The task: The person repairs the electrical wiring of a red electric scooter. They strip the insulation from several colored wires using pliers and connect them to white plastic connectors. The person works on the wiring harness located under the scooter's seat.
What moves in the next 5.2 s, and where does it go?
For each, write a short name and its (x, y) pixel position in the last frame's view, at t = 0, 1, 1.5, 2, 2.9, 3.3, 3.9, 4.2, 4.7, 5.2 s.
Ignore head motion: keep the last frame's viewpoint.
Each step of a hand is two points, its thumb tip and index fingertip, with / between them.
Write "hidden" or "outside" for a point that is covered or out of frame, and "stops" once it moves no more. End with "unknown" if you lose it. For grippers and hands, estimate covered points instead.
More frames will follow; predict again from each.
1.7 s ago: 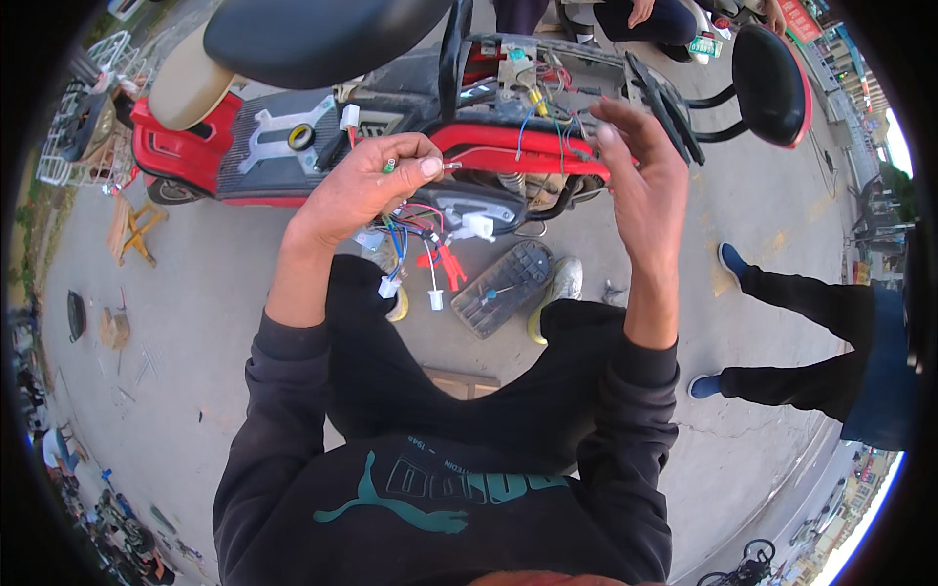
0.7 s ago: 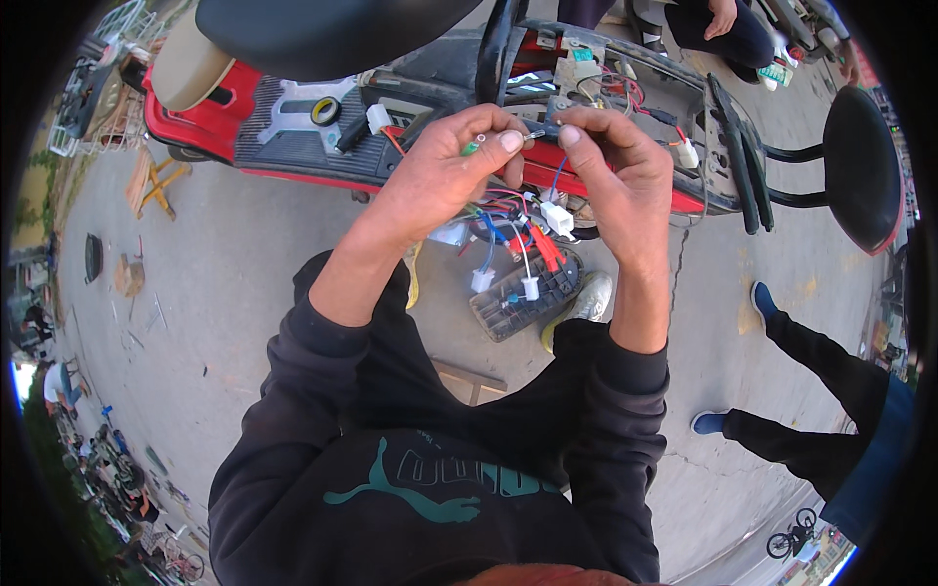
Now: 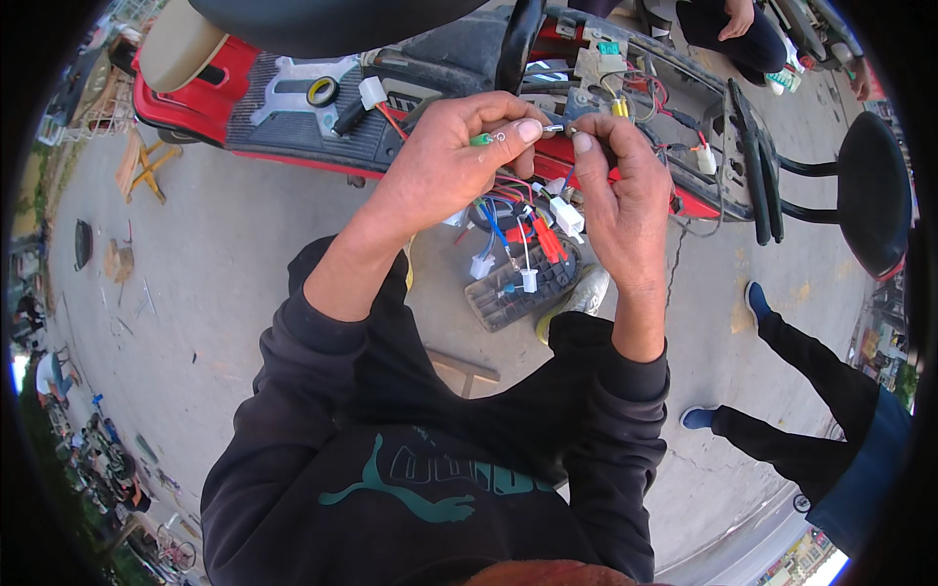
bundle of colored wires with white and red connectors: (513, 212) (518, 211) (522, 223) (524, 216) (543, 210) (531, 208) (522, 218) (548, 218) (556, 226) (569, 229)
black-handled pliers: (753, 161) (753, 161) (753, 161) (753, 161) (751, 151) (760, 174) (641, 195) (700, 217) (631, 234) (626, 229)
scooter's yellow and blue wire leads: (616, 110) (620, 116) (621, 117) (620, 117) (628, 125) (622, 123) (623, 126) stops
left hand: (542, 127)/(547, 129) (543, 141)/(544, 142) (545, 158)/(541, 155) (545, 154)/(544, 155) (558, 152)/(556, 155) (557, 149)/(557, 156) (568, 140)/(570, 145) (577, 141)/(581, 149) (594, 145)/(594, 165) (606, 155)/(602, 177)
right hand: (582, 143)/(581, 132) (577, 156)/(577, 145) (581, 161)/(575, 141) (583, 160)/(577, 143) (736, 180)/(768, 178) (749, 167)/(734, 174) (584, 201)/(598, 173) (638, 221)/(645, 209) (614, 279)/(635, 238) (612, 272)/(638, 224)

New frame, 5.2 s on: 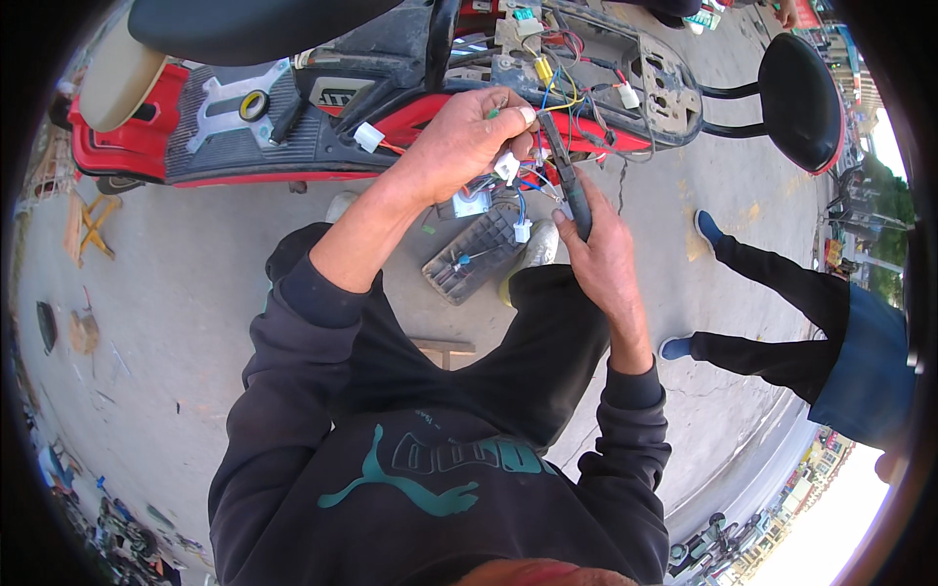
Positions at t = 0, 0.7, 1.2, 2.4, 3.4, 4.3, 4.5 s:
bundle of colored wires with white and red connectors: (513, 182) (516, 174) (524, 177) (537, 175) (520, 171) (529, 176) (528, 175)
black-handled pliers: (566, 173) (569, 175) (569, 174) (580, 179) (585, 180) (576, 150) (576, 151)
left hand: (535, 109)/(535, 130) (532, 123)/(526, 130) (530, 126)/(527, 128) (545, 123)/(538, 125) (545, 114)/(546, 112) (546, 123)/(553, 126) (543, 122)/(551, 125)
right hand: (561, 216)/(576, 168) (565, 217)/(576, 182) (560, 214)/(572, 190) (573, 225)/(587, 195) (575, 211)/(558, 192) (578, 193)/(605, 166) (577, 193)/(603, 152)

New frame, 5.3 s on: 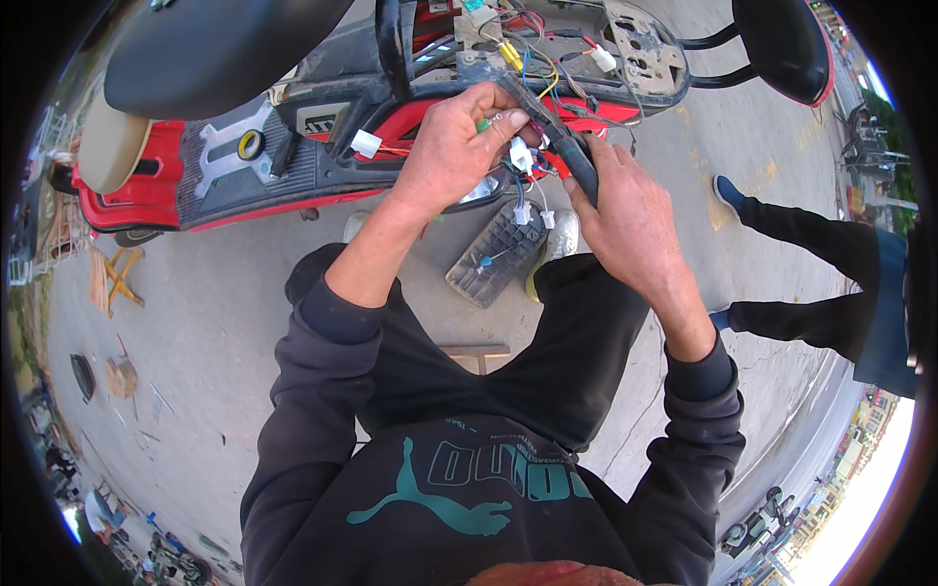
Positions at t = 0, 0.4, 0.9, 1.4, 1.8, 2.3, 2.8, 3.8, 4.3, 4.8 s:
bundle of colored wires with white and red connectors: (522, 167) (522, 163) (521, 169) (521, 164) (521, 164) (518, 167) (505, 173) (460, 191) (468, 172) (475, 196)
black-handled pliers: (558, 138) (562, 136) (564, 138) (561, 137) (561, 135) (563, 137) (665, 282) hidden hidden hidden
scooter's yellow and blue wire leads: (529, 63) (530, 61) (528, 64) (529, 63) (529, 62) (547, 77) (530, 66) (509, 72) (520, 71) (522, 78)
left hand: (522, 112)/(527, 122) (522, 112)/(527, 118) (523, 114)/(527, 122) (524, 115)/(529, 114) (522, 114)/(526, 112) (524, 115)/(528, 113) (500, 106)/(509, 107) (484, 123)/(500, 108) (463, 132)/(474, 122) (478, 146)/(475, 127)
right hand: (578, 190)/(594, 146) (573, 181)/(590, 149) (582, 187)/(590, 149) (577, 186)/(588, 126) (581, 186)/(587, 127) (583, 183)/(587, 129) (651, 301)/(652, 300) (469, 157)/(483, 148) (487, 119)/(484, 125) (496, 131)/(490, 120)

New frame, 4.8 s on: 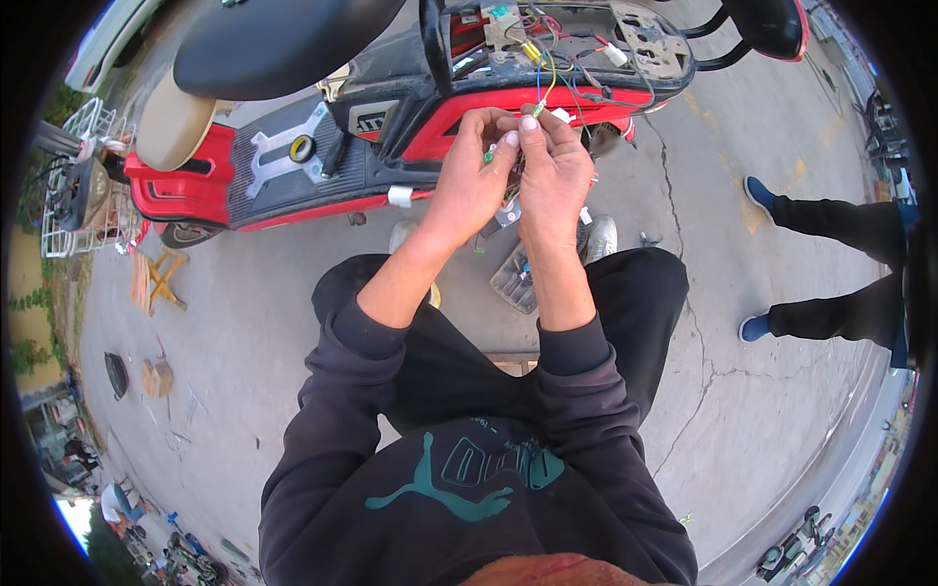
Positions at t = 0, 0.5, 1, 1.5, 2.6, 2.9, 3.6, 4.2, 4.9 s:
bundle of colored wires with white and red connectors: (513, 179) (519, 172) (508, 167) (504, 172) (484, 182) (492, 183) (494, 171) (490, 161) (511, 153)
scooter's yellow and blue wire leads: (544, 67) (542, 64) (541, 65) (542, 66) (533, 64) (533, 64) (533, 64) (533, 64) (529, 51)
left hand: (513, 133)/(510, 119) (524, 131)/(517, 121) (524, 115)/(526, 115) (525, 115)/(525, 117) (453, 122)/(485, 133) (479, 140)/(480, 139) (478, 125)/(485, 125) (463, 118)/(471, 123) (510, 94)/(515, 70)
right hand: (528, 118)/(521, 111) (537, 112)/(522, 106) (530, 124)/(524, 111) (521, 134)/(523, 118) (529, 172)/(531, 150) (479, 164)/(489, 135) (616, 151)/(601, 123) (599, 158)/(611, 132) (562, 74)/(574, 76)

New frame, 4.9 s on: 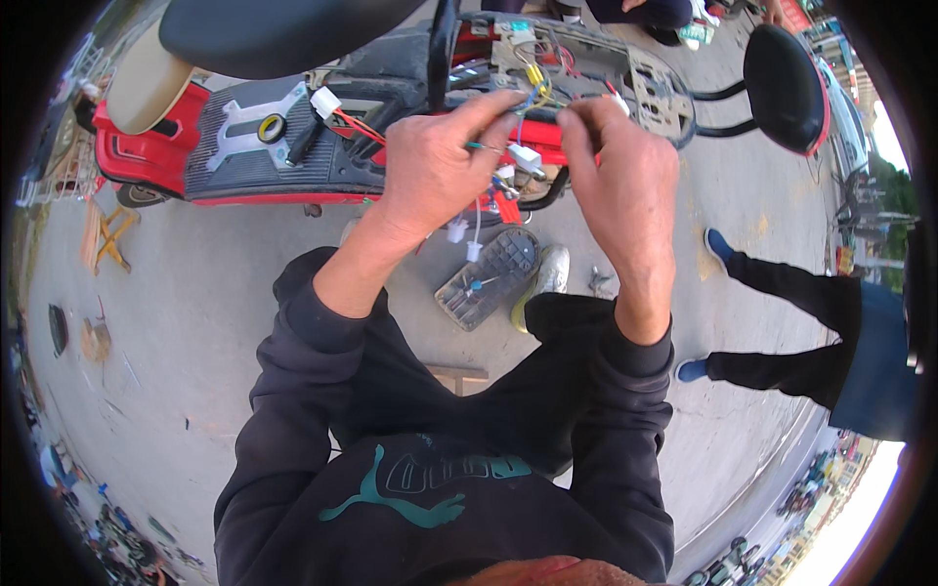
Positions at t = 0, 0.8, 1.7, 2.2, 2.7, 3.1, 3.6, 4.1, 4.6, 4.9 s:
bundle of colored wires with white and red connectors: (491, 188) (524, 170) (528, 168) (523, 171) (523, 170) (520, 167) (512, 170) (524, 172) (513, 178) (515, 176)
left hand: (505, 126)/(517, 102) (545, 115)/(543, 108) (549, 117)/(548, 112) (540, 112)/(542, 116) (506, 111)/(519, 113) (518, 113)/(528, 112) (503, 99)/(517, 93) (523, 104)/(527, 102) (514, 102)/(517, 103) (510, 102)/(513, 104)
right hand: (567, 120)/(578, 122) (603, 98)/(584, 88) (563, 113)/(556, 103) (557, 105)/(543, 95) (591, 82)/(579, 82) (540, 83)/(538, 87) (547, 93)/(548, 91) (555, 70)/(543, 61) (543, 87)/(539, 81) (543, 91)/(542, 87)

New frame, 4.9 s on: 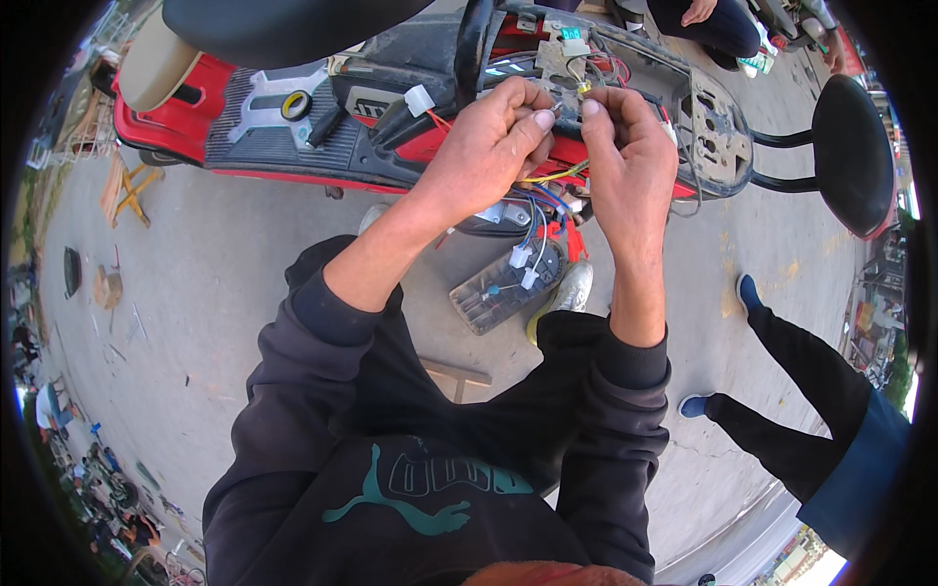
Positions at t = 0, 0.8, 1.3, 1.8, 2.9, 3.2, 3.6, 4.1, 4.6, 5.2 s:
bundle of colored wires with white and red connectors: (545, 198) (537, 189) (537, 192) (543, 186) (533, 196) (508, 174) (440, 134) (561, 209) (581, 208) (566, 207)
black-handled pliers: hidden hidden hidden hidden hidden (526, 400) (507, 391) (548, 385) (697, 347) (612, 228)
scooter's yellow and blue wire leads: (582, 91) (584, 89) (584, 91) (585, 95) (578, 103) (546, 83) (483, 28) (590, 107) stops
left hand: (550, 113)/(554, 114) (540, 117)/(548, 110) (536, 121)/(546, 110) (536, 126)/(539, 117) (543, 128)/(540, 122) (500, 90)/(502, 83) (434, 56)/(446, 55) (553, 126)/(554, 132) (585, 140)/(589, 147) (586, 139)/(588, 153)
right hand: (590, 106)/(589, 100) (582, 124)/(581, 113) (579, 130)/(576, 117) (584, 130)/(578, 117) (762, 188)/(765, 158) (603, 362)/(599, 364) (499, 400)/(508, 406) (516, 391)/(515, 399) (641, 358)/(654, 321) (600, 271)/(619, 240)

